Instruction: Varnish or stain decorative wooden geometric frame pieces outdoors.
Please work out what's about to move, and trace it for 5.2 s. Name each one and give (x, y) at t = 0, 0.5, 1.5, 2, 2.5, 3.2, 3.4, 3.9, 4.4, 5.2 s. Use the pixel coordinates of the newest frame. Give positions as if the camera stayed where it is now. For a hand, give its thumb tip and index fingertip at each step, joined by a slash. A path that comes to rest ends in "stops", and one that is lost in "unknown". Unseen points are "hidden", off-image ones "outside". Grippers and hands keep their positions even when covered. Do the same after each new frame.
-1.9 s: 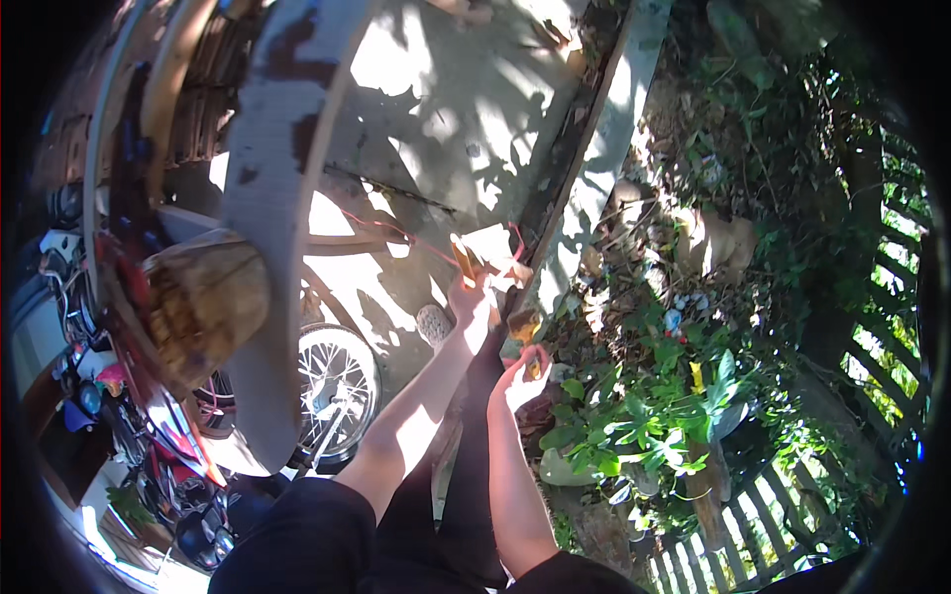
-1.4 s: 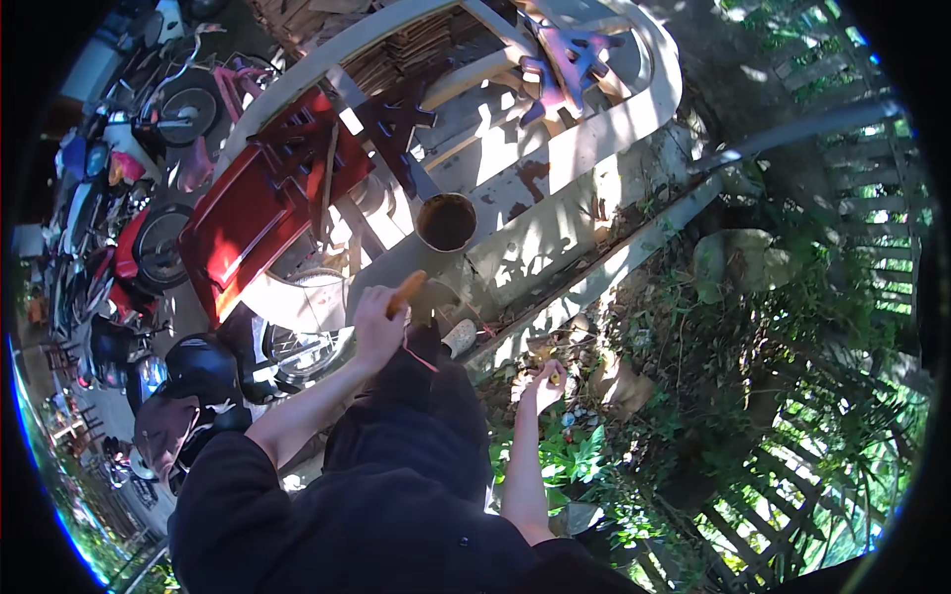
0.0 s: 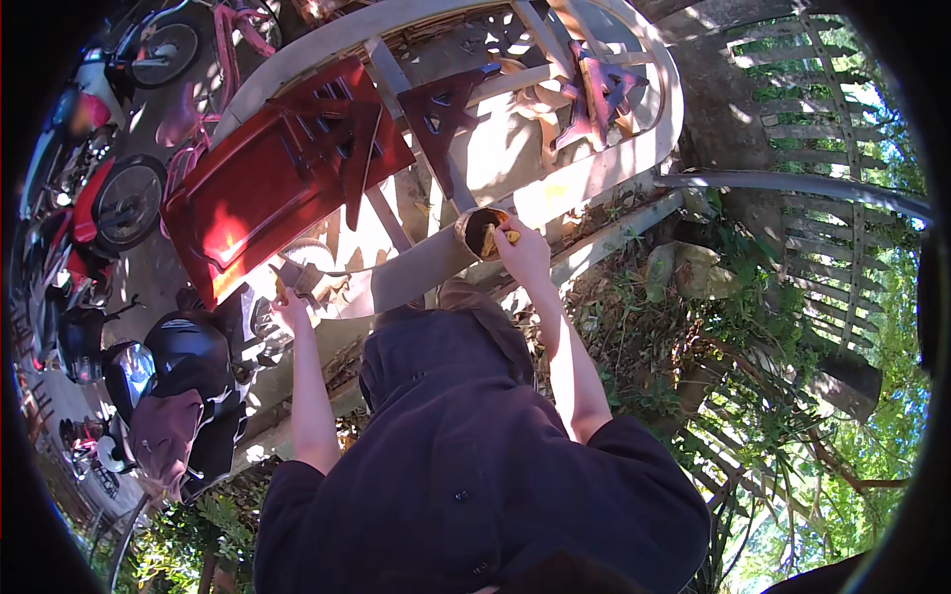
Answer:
yellow-handled paintbrush: (496, 236) (503, 235) (445, 163) (464, 168) (454, 190) (621, 148) (623, 143) (595, 99) (585, 74) (574, 71)
dark triangular carved wooden bracket: (438, 116) (438, 116) (438, 116) (438, 116) (438, 116) (396, 129) (406, 123) (415, 98) (466, 81) (431, 90)
left hand: (284, 284)/(282, 293) (295, 261)/(281, 266) (439, 372)/(440, 377) (485, 358)/(490, 362) (447, 267)/(438, 272) (453, 102)/(444, 96) (456, 92)/(451, 85) (414, 59)/(384, 54) (457, 71)/(431, 72) (402, 84)/(381, 101)
right hand: (498, 232)/(504, 231) (508, 231)/(513, 231) (448, 158)/(448, 156) (468, 163)/(465, 160) (465, 186)/(460, 181) (626, 148)/(623, 150) (631, 142)/(627, 145) (609, 96)/(602, 99) (602, 75)/(595, 76) (593, 72)/(585, 74)

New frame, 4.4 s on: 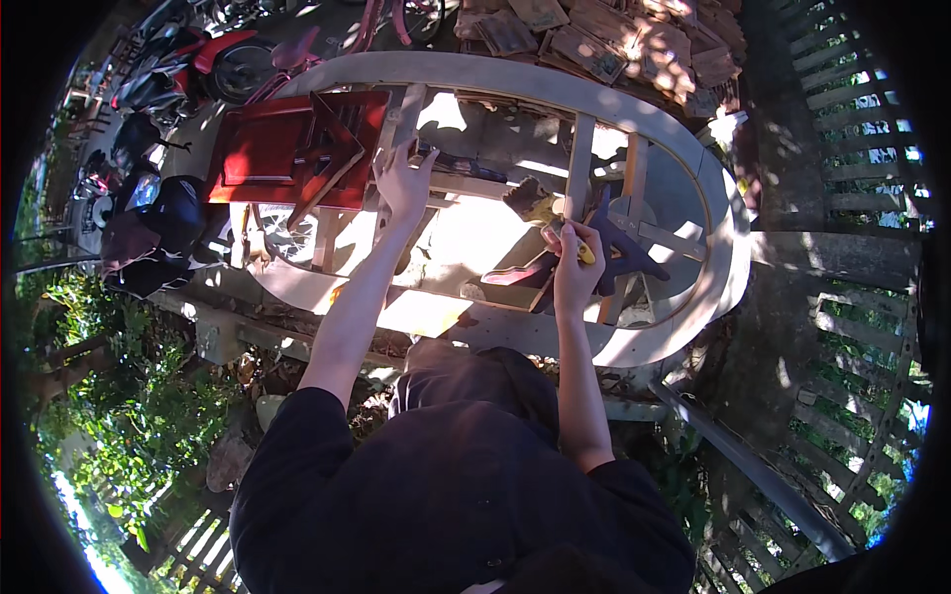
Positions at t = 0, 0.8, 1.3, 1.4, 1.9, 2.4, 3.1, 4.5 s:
yellow-handled paintbrush: (551, 218) (531, 207) (475, 158) (442, 142) (438, 157) (452, 162) (431, 131) (491, 164)
dark triangular carved wooden bracket: (458, 166) (428, 157) (426, 161) (418, 158) (414, 156) (419, 159) (416, 157) (427, 161)
left hand: (432, 152)/(408, 141) (378, 139)/(361, 145) (363, 143)/(366, 142) (325, 149)/(354, 141) (345, 136)/(373, 136) (362, 129)/(374, 147) (361, 126)/(371, 148) (357, 131)/(362, 146)
right hand: (570, 229)/(566, 228) (552, 219)/(547, 218) (494, 163)/(491, 161) (460, 139)/(456, 139) (449, 148)/(449, 151) (454, 158)/(457, 157) (419, 136)/(429, 131) (507, 158)/(505, 162)

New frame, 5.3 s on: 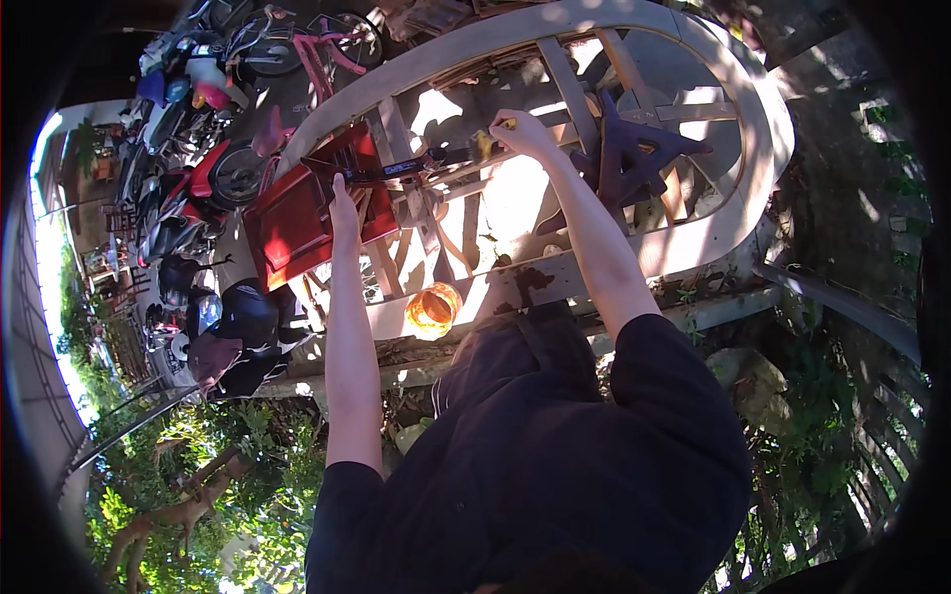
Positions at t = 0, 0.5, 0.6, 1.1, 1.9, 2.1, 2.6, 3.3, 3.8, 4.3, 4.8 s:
yellow-handled paintbrush: (490, 138) (491, 134) (502, 130) (529, 120) (499, 176) (466, 247) (452, 307) (440, 313) (442, 311) (457, 312) (459, 255)
dark triangular carved wooden bracket: (426, 162) (422, 164) (426, 163) (427, 163) (422, 165) (415, 165) (418, 175) (421, 170) (423, 167) (423, 164) (406, 182)
left hand: (335, 173)/(353, 175) (335, 177)/(358, 185) (337, 177)/(361, 183) (338, 176)/(361, 185) (343, 159)/(357, 162) (349, 147)/(360, 144) (379, 150)/(382, 138) (378, 139)/(382, 129) (380, 137)/(383, 128) (376, 135)/(381, 126) (379, 159)/(366, 149)
right hand: (487, 130)/(488, 133) (489, 125)/(493, 123) (497, 117)/(502, 114) (530, 106)/(536, 106) (509, 172)/(512, 172) (476, 240)/(480, 239) (452, 310)/(459, 306) (444, 313)/(451, 310) (443, 310)/(450, 307) (449, 309)/(457, 305) (469, 249)/(473, 252)

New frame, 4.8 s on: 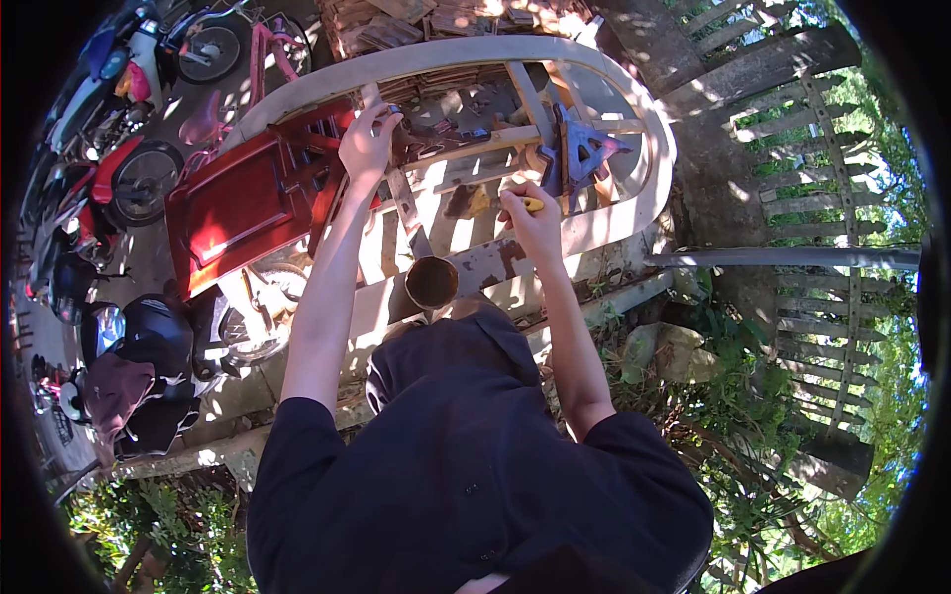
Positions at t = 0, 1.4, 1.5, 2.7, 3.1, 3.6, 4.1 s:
yellow-handled paintbrush: (490, 202) (463, 97) (453, 95) (444, 117) (439, 117) (439, 115) (469, 105)
left hand: (400, 115)/(383, 106) (345, 223)/(325, 205) (346, 223)/(326, 204) (354, 226)/(338, 213) (367, 225)/(350, 215) (389, 130)/(367, 113) (392, 133)/(367, 117)
right hand: (506, 194)/(504, 199) (483, 87)/(478, 90) (475, 90)/(471, 93) (468, 106)/(459, 109) (456, 103)/(450, 107) (434, 110)/(438, 108) (474, 94)/(473, 98)

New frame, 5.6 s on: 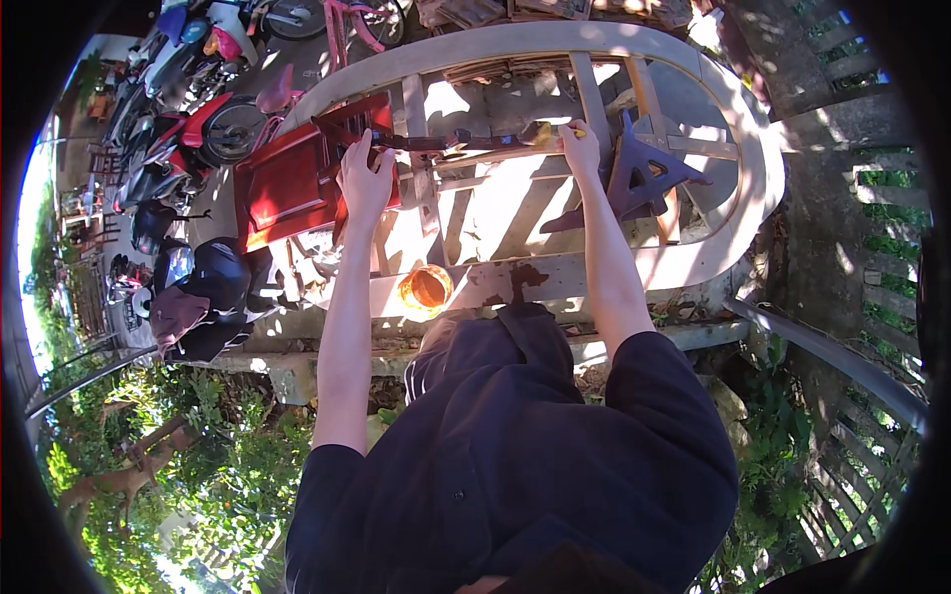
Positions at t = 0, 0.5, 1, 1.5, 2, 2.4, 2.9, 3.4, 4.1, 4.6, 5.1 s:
yellow-handled paintbrush: (554, 132) (578, 191) (593, 223) (607, 214) (599, 213) (567, 176) (407, 85) (432, 80) (472, 70) (502, 63) (496, 78)
dark triangular carved wooden bracket: (452, 144) (449, 144) (454, 136) (425, 133) (425, 103) (428, 108) (441, 124) (432, 123) (425, 128) (418, 133) (432, 127)
left hand: (390, 151)/(367, 131) (393, 125)/(368, 137) (388, 125)/(374, 129) (397, 86)/(387, 78) (390, 114)/(379, 104) (381, 143)/(364, 131) (388, 148)/(348, 120) (383, 151)/(335, 119) (368, 159)/(353, 137) (360, 164)/(346, 141) (397, 149)/(369, 112)
right hand: (563, 125)/(563, 127) (590, 190)/(586, 193) (607, 225)/(602, 231) (621, 214)/(616, 220) (613, 213)/(608, 218) (591, 182)/(584, 188) (428, 50)/(425, 58) (442, 51)/(444, 60) (484, 48)/(485, 55) (513, 42)/(514, 49) (510, 60)/(509, 66)

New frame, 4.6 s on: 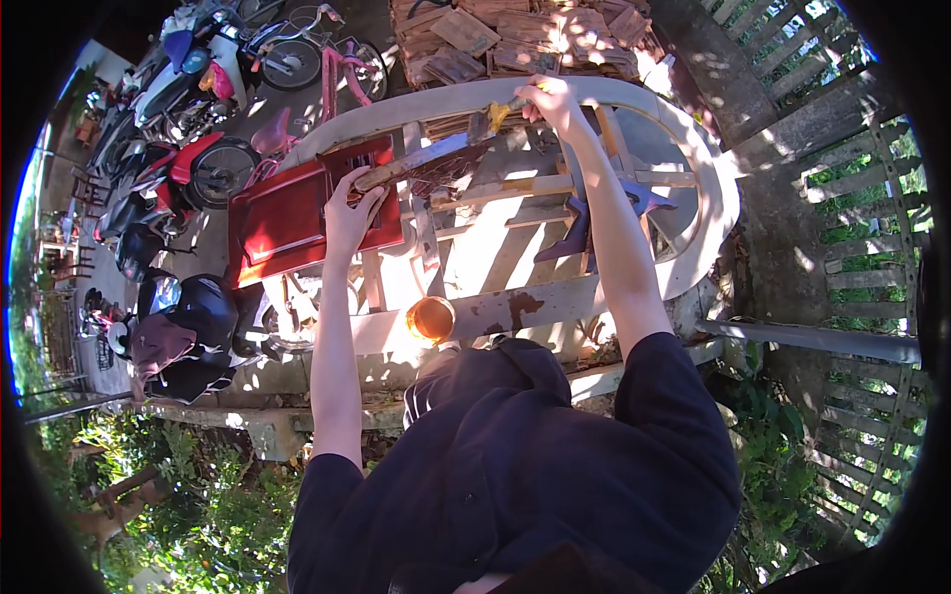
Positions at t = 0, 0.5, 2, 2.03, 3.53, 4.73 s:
yellow-handled paintbrush: (508, 107) (505, 119) (572, 187) (570, 187) (559, 121) (621, 227)
dark triangular carved wooden bracket: (434, 165) (446, 161) (443, 165) (447, 165) (470, 163) (422, 164)
left hand: (380, 188)/(368, 167) (414, 179)/(391, 142) (424, 170)/(407, 157) (426, 168)/(409, 155) (439, 181)/(428, 169) (413, 174)/(397, 169)
right hand: (519, 89)/(518, 96) (517, 104)/(515, 109) (588, 179)/(585, 186) (586, 178)/(584, 185) (568, 103)/(571, 108) (648, 233)/(646, 240)

